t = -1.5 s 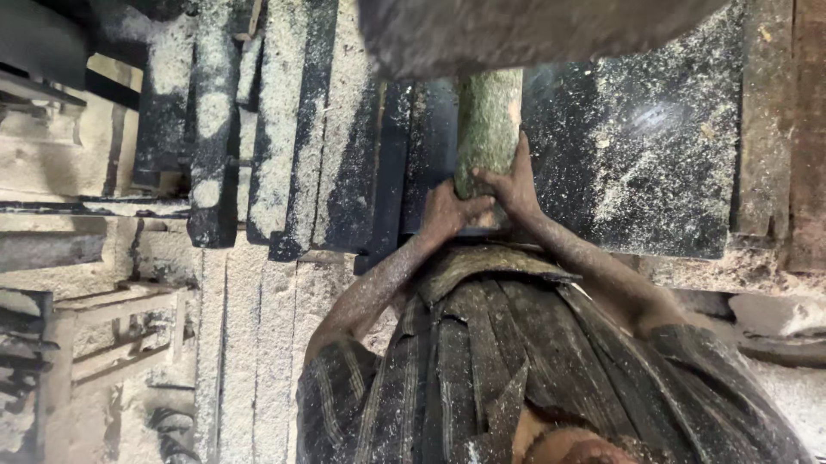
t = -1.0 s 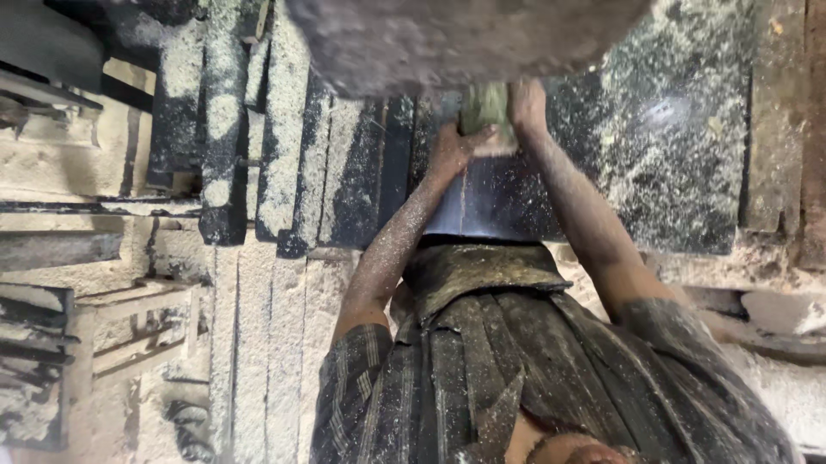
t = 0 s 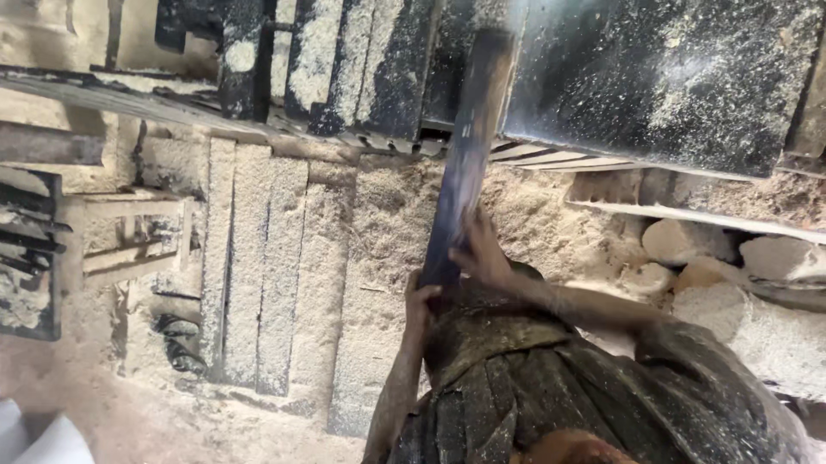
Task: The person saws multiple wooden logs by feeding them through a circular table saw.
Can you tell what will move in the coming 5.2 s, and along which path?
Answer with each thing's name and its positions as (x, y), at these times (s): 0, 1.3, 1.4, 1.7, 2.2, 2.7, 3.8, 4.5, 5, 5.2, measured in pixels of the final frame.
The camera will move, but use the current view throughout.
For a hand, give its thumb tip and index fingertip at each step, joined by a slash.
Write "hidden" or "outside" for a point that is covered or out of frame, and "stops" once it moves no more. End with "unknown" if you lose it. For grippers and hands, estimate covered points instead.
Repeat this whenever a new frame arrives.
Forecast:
long mossy log: hidden (529, 170) (520, 192) (519, 203) (529, 188) (549, 113) (545, 11) outside (563, 74) (535, 146)
dark wooden spacer plank: (467, 155) (454, 73) stops
left hand: (452, 286)/(430, 268) (497, 267)/(482, 245) (489, 304)/(479, 281) (485, 333)/(474, 304) (503, 326)/(495, 306) (514, 252)/(502, 221) (524, 99)/(543, 106) (404, 127)/(384, 111) (454, 150)/(429, 125) (504, 247)/(475, 215)
right hand: (446, 249)/(462, 206) (508, 246)/(562, 191) (487, 330)/(540, 270) (487, 359)/(535, 297) (499, 351)/(548, 293) (517, 281)/(559, 226) (579, 3)/outside outside (553, 100)/(593, 55) (509, 193)/(566, 142)

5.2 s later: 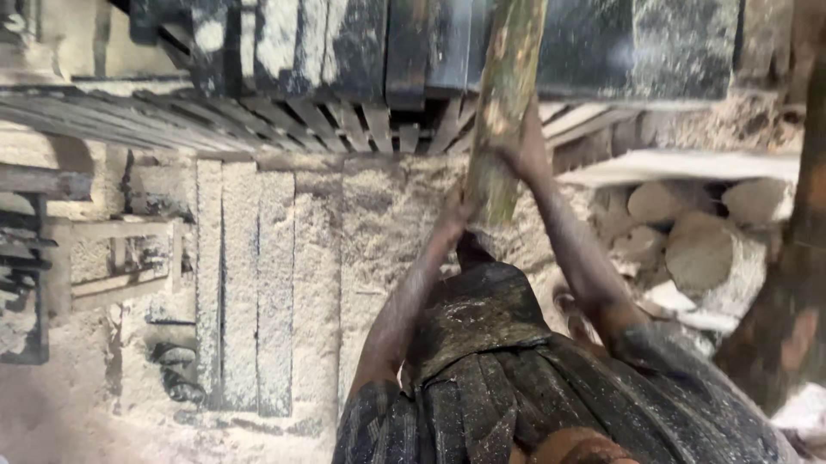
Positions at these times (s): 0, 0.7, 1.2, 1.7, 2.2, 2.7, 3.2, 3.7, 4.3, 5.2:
long mossy log: (507, 97) (461, 183) (489, 62) outside outside outside hidden hidden hidden hidden
green log with orange knots: (785, 316) (785, 316) (785, 316) (785, 316) (785, 316) outside (712, 48) (631, 118) (556, 51) outside
left hand: (487, 199)/(456, 174) (465, 337)/(446, 297) (491, 251)/(459, 205) (494, 100)/(462, 69) outside (528, 2)/outside (590, 199)/(590, 116) (514, 242)/(534, 208) (437, 130)/(444, 94) outside
right hand: (486, 142)/(536, 86) (439, 292)/(483, 227) (466, 202)/(508, 146) (485, 24)/(526, 4) outside (813, 185)/outside (591, 178)/(570, 184) (602, 201)/(567, 194) (525, 127)/(530, 105) outside

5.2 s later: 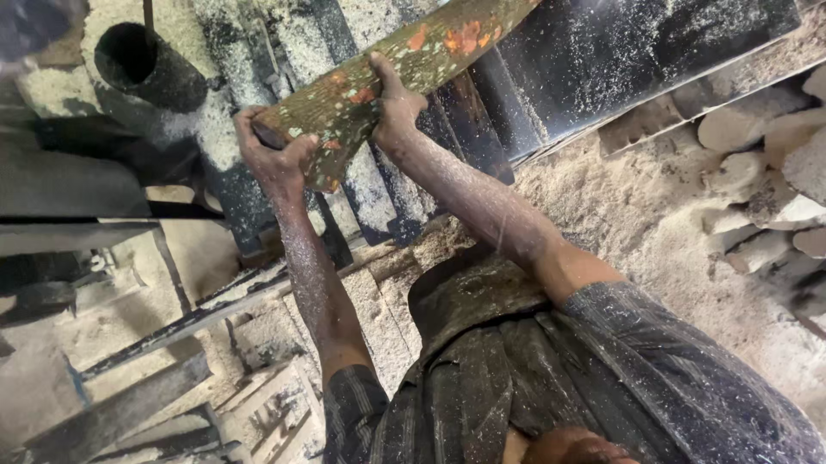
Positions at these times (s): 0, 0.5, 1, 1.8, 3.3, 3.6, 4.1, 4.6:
green log with orange knots: (381, 90) (326, 52) (446, 182) (497, 199) (471, 141) (467, 136) (470, 135) (427, 142)
left hand: (306, 133)/(265, 112) (326, 115)/(271, 117) (426, 318)/(372, 295) (546, 352)/(496, 283) (525, 278)/(477, 227) (511, 239)/(455, 197) (472, 157)/(450, 148) (442, 151)/(419, 149)
right hand: (376, 58)/(382, 74) (330, 10)/(322, 23) (478, 199)/(443, 192) (526, 317)/(559, 239) (527, 251)/(529, 180) (515, 211)/(513, 149) (489, 118)/(489, 123) (473, 44)/(470, 35)

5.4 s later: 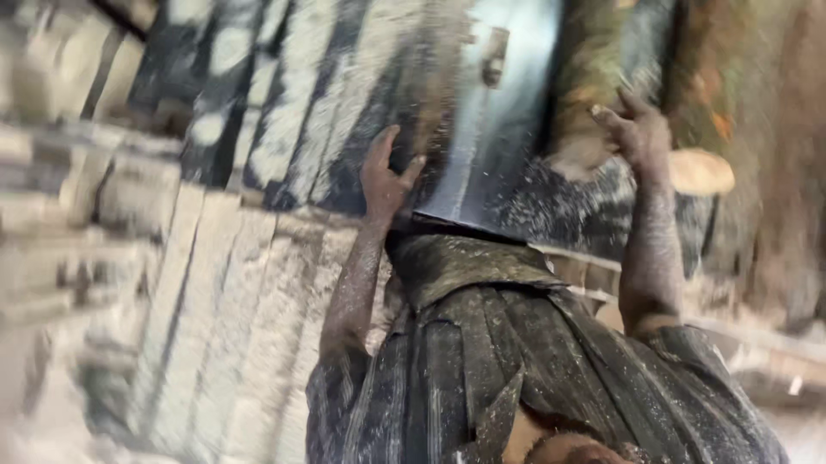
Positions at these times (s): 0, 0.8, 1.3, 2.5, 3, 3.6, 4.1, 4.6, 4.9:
green log with orange knots: (590, 84) (501, 176) (499, 147) (490, 109) (500, 98) (565, 145) (557, 207) (457, 189) (453, 133)
left hand: (424, 158)/(397, 125) (459, 269)/(456, 242) (469, 231)/(458, 204) (470, 115)/(467, 102) (428, 240)/(393, 208) (454, 334)/(390, 267) (487, 240)/(442, 191) (440, 259)/(430, 238) (440, 172)/(432, 152)
right hand: (599, 115)/(623, 89) (474, 262)/(519, 212) (476, 219)/(518, 173) (521, 94)/(529, 79) (519, 93)/(525, 81) (561, 125)/(576, 102) (534, 206)/(597, 166) (430, 209)/(486, 170) (438, 121)/(491, 101)

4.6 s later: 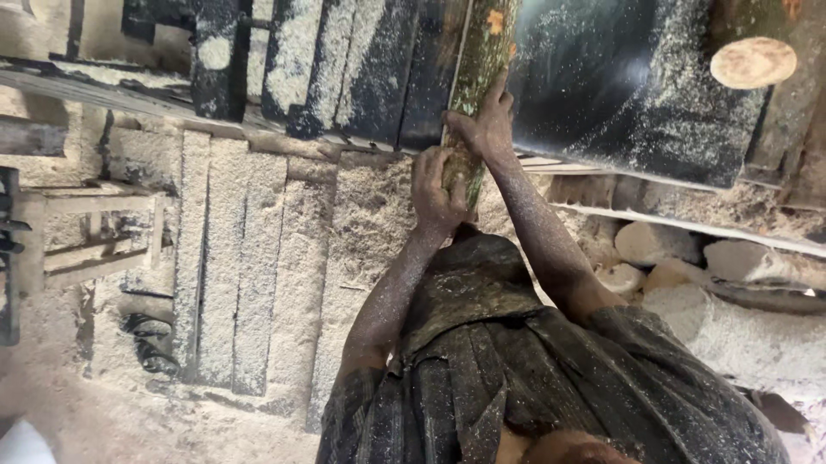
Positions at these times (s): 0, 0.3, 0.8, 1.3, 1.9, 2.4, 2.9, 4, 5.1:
green log with orange knots: (480, 90) (476, 19) outside outside hidden hidden hidden hidden hidden
short green log with orange knots: (755, 36) (755, 36) (755, 36) (755, 36) (662, 30) (566, 86) (557, 65) outside outside
left hand: (461, 172)/(449, 150) (461, 70)/(451, 45) (455, 31)/(449, 13) outside (534, 182)/(513, 114) (511, 216)/(488, 165) (515, 202)/(488, 152) (535, 60)/(513, 20) (505, 180)/(471, 132)
right hand: (448, 117)/(514, 67) (457, 5)/outside (474, 81)/(499, 54) (682, 1)/outside (555, 145)/(632, 107) (491, 212)/(552, 160) (493, 203)/(551, 145) (550, 11)/outside outside

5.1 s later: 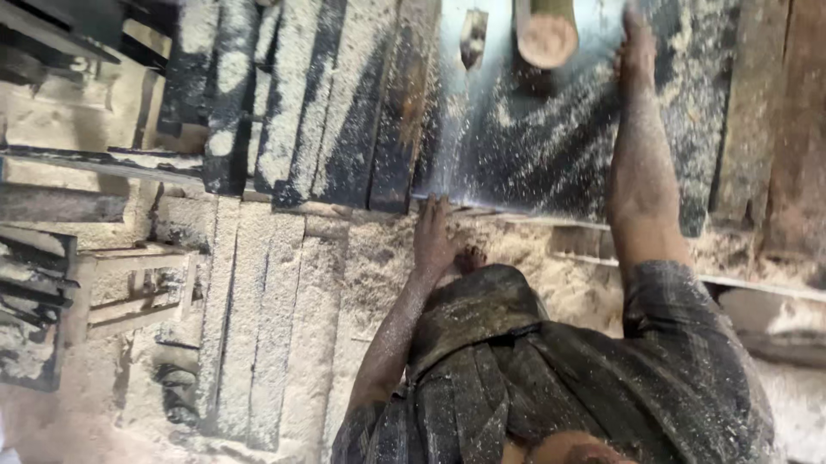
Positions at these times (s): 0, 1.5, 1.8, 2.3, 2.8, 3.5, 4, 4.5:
short green log with orange knots: (546, 28) (515, 139) (520, 109) (515, 87) (504, 61) (530, 110) (551, 150) (489, 155)
left hand: (476, 233)/(442, 192) (512, 257)/(480, 187) (519, 208)/(492, 140) (504, 156)/(475, 127) (496, 124)/(471, 96) (483, 288)/(454, 253) (512, 278)/(480, 229) (485, 272)/(451, 235)
right hand: (624, 9)/(618, 12) (480, 217)/(538, 161) (487, 164)/(546, 116) (516, 109)/(545, 86) (525, 51)/(544, 27) (645, 29)/(664, 17) (521, 186)/(573, 137) (456, 222)/(507, 181)

